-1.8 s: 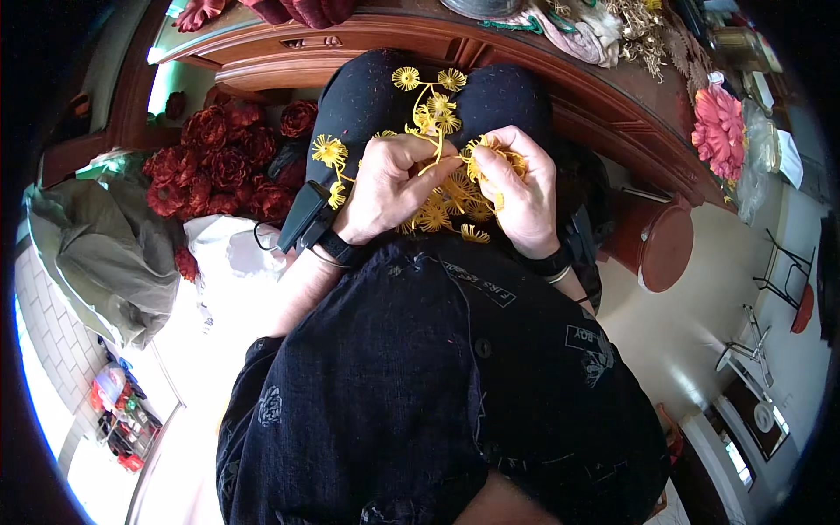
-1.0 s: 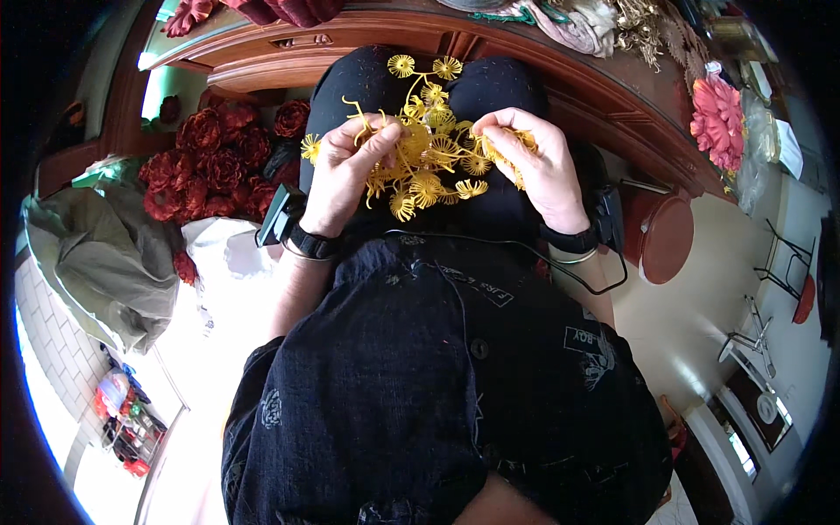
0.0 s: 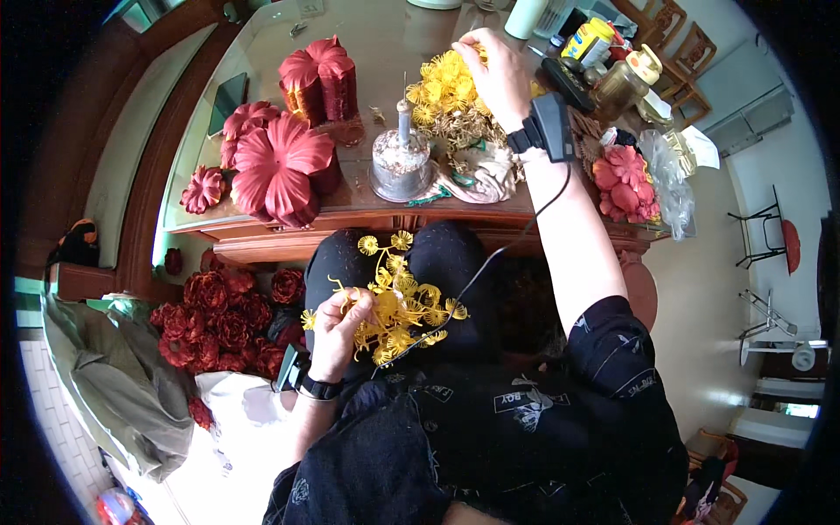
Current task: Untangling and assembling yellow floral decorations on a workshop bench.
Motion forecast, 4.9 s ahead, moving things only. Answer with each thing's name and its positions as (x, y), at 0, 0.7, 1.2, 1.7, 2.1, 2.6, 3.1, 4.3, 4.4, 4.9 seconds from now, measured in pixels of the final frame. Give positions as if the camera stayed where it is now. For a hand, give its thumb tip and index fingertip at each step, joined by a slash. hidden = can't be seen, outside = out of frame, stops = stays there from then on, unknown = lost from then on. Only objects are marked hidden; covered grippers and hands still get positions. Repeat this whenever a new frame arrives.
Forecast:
tangled yellow plastic flower sprigs: (396, 304) (386, 310) (384, 323) (389, 326) (392, 327) (391, 329) (385, 317) (383, 323) (382, 323) (391, 327)
handful of yellow flower heads: hidden hidden hidden hidden hidden (404, 295) (457, 252) (412, 303) (415, 296) (425, 288)
left hand: (365, 300)/(371, 303) (352, 303)/(355, 303) (352, 304)/(361, 302) (350, 299)/(362, 298) (365, 305)/(372, 301) (370, 302)/(378, 301) (345, 293)/(354, 295) (352, 303)/(359, 305) (358, 304)/(360, 308) (380, 317)/(387, 302)
right hand: (459, 45)/(467, 42) (473, 74)/(483, 72) (389, 316)/(391, 295) (401, 312)/(403, 299) (393, 313)/(401, 298) (396, 310)/(402, 301) (454, 254)/(452, 253) (392, 317)/(396, 309) (395, 307)/(399, 303) (402, 295)/(407, 298)

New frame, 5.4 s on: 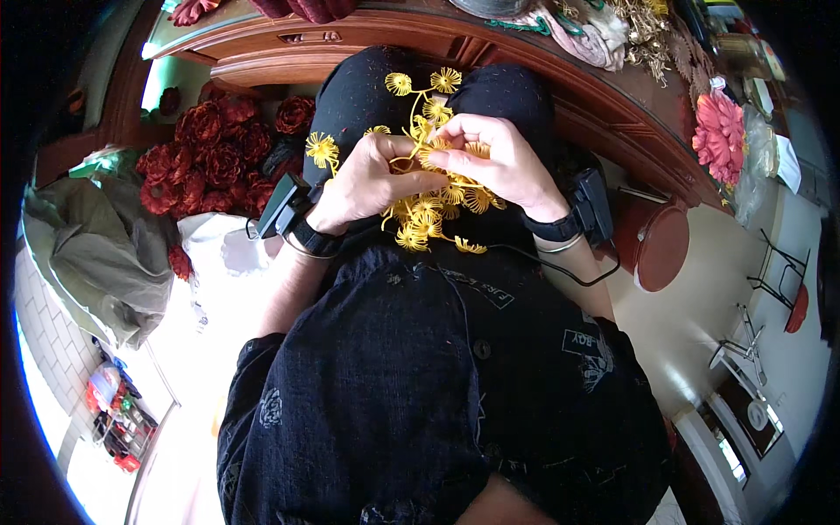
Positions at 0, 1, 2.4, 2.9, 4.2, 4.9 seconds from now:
tangled yellow plastic flower sprigs: (423, 194) (425, 168) (424, 176) (431, 177) (424, 181) (421, 194)
handful of yellow flower heads: (475, 151) (500, 128) (536, 129) (500, 168) (522, 127) (480, 151)
left hand: (442, 182)/(438, 173) (425, 185)/(428, 174) (414, 177)/(409, 182) (428, 199)/(415, 186) (421, 166)/(424, 162) (434, 171)/(436, 168)
right hand: (434, 155)/(436, 152) (497, 122)/(482, 116) (542, 114)/(532, 120) (488, 153)/(464, 152) (517, 121)/(509, 127) (446, 157)/(443, 153)

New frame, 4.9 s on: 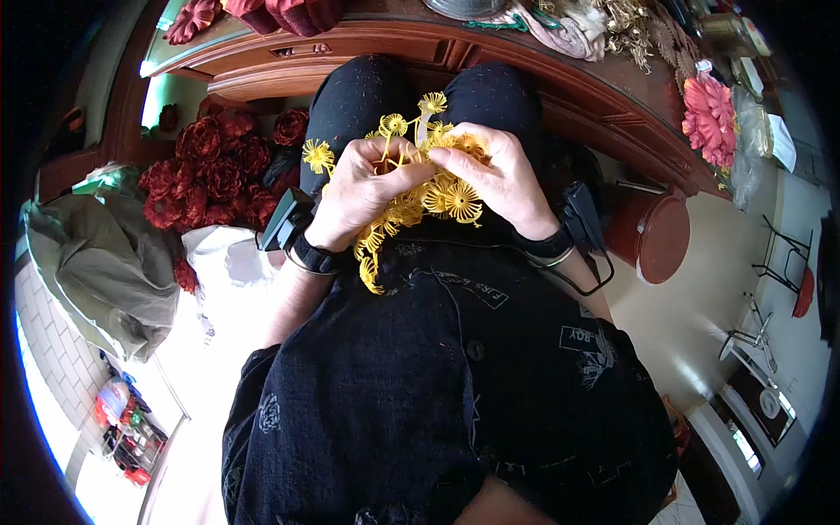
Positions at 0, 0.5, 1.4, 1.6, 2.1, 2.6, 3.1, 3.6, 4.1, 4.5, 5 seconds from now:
tangled yellow plastic flower sprigs: (413, 194) (415, 212) (416, 186) (413, 179) (414, 164) (419, 164) (416, 162) (413, 171) (414, 166) (395, 158) (423, 187)
handful of yellow flower heads: (469, 150) (467, 151) (504, 126) (546, 72) outside hidden hidden hidden hidden hidden hidden
handful of yellow flower heads: hidden hidden hidden hidden hidden hidden hidden (521, 82) (476, 127) (558, 126) (526, 128)
left hand: (425, 171)/(426, 169) (444, 187)/(449, 184) (411, 166)/(417, 163) (412, 160)/(417, 159) (398, 140)/(391, 128) (409, 131)/(404, 123) (413, 122)/(418, 121) (402, 125)/(409, 130) (407, 122)/(418, 125) (366, 118)/(374, 127) (429, 143)/(434, 149)
right hand: (435, 157)/(433, 153) (444, 148)/(436, 154) (493, 115)/(485, 125) (536, 56)/(523, 64) unknown

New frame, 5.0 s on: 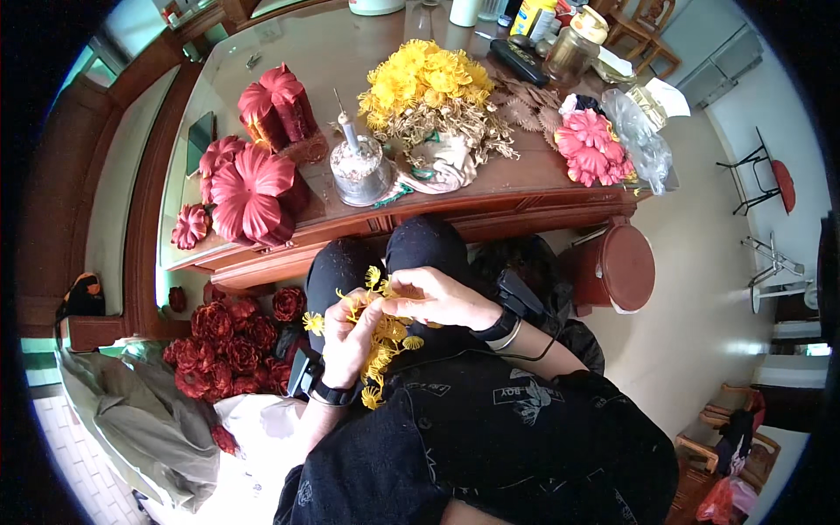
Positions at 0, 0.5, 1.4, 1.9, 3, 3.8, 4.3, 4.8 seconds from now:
tangled yellow plastic flower sprigs: (385, 333) (391, 326) (375, 325) (383, 321) (377, 327) (382, 331) (376, 333) (375, 295)
handful of yellow flower heads: (438, 264) (415, 278) (399, 291) (422, 277) (446, 249) (427, 286) (442, 252) (457, 209)
left hand: (379, 303)/(383, 305) (381, 290)/(388, 291) (354, 278)/(369, 275) (369, 290)/(377, 288) (367, 302)/(370, 298) (385, 311)/(392, 303) (371, 315)/(379, 305) (359, 307)/(362, 310)
right hand: (385, 308)/(390, 308) (406, 276)/(411, 285) (377, 306)/(381, 285) (399, 277)/(404, 271) (436, 240)/(434, 245) (402, 293)/(408, 289) (435, 242)/(432, 249) (443, 201)/(439, 204)

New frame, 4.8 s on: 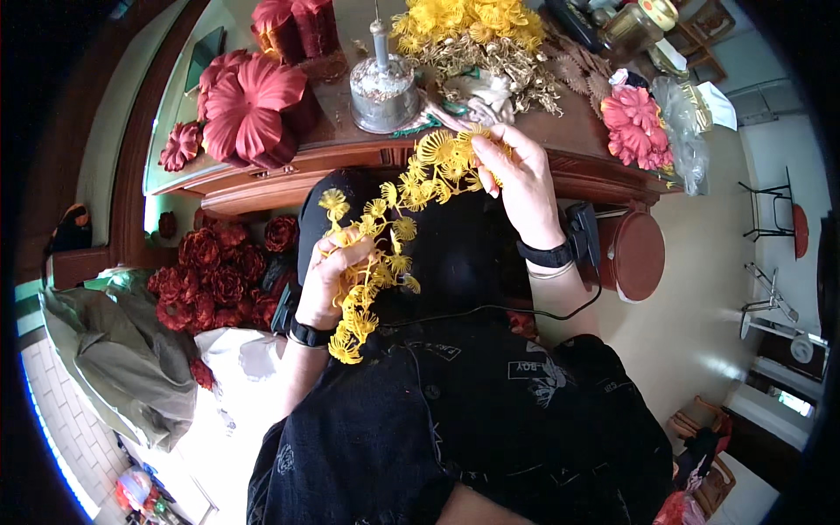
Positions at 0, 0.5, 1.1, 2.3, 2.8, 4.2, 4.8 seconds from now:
tangled yellow plastic flower sprigs: (381, 236) (393, 223) (400, 239) (402, 237) (381, 243) (364, 244) (365, 253)
handful of yellow flower heads: (491, 155) (475, 167) (469, 189) (476, 173) (534, 39) hidden hidden
left hand: (360, 248)/(362, 251) (396, 215)/(401, 180) (417, 220)/(416, 216) (415, 233)/(410, 229) (395, 244)/(393, 240) (361, 219)/(371, 207) (362, 225)/(371, 219)
right hand: (478, 143)/(471, 145) (467, 149)/(458, 158) (459, 171)/(450, 179) (459, 163)/(458, 172) (513, 26)/(523, 26) (384, 244)/(384, 195) (404, 209)/(399, 204)

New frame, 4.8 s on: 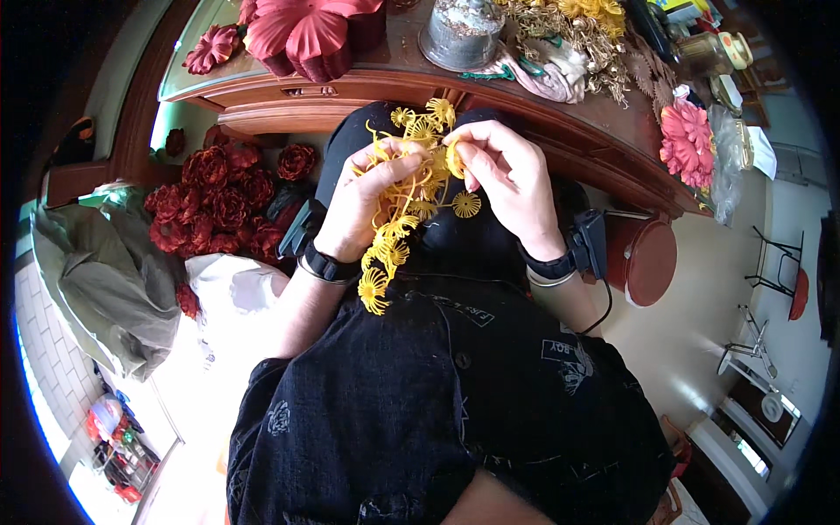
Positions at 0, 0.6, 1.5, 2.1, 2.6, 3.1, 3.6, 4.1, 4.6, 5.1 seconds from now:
tangled yellow plastic flower sprigs: (407, 190) (406, 192) (410, 192) (412, 190) (396, 200) (401, 205) (387, 205) (397, 205) (402, 209) (412, 200)
handful of yellow flower heads: (457, 159) (490, 156) (452, 144) (465, 147) (519, 147) (453, 160) (505, 145) (453, 175) (450, 172) (454, 190)
left hand: (410, 159)/(419, 155) (400, 171)/(411, 170) (437, 192)/(438, 183) (441, 202)/(444, 181) (415, 214)/(417, 202) (422, 211)/(426, 205) (384, 169)/(388, 165) (402, 166)/(408, 165) (405, 169)/(414, 169) (408, 179)/(414, 179)
right hand: (462, 152)/(455, 146) (477, 116)/(461, 118) (444, 144)/(439, 152) (467, 142)/(461, 157) (528, 133)/(515, 133) (435, 168)/(443, 173) (507, 138)/(495, 140) (428, 182)/(436, 173) (426, 181)/(435, 174) (431, 211)/(437, 215)

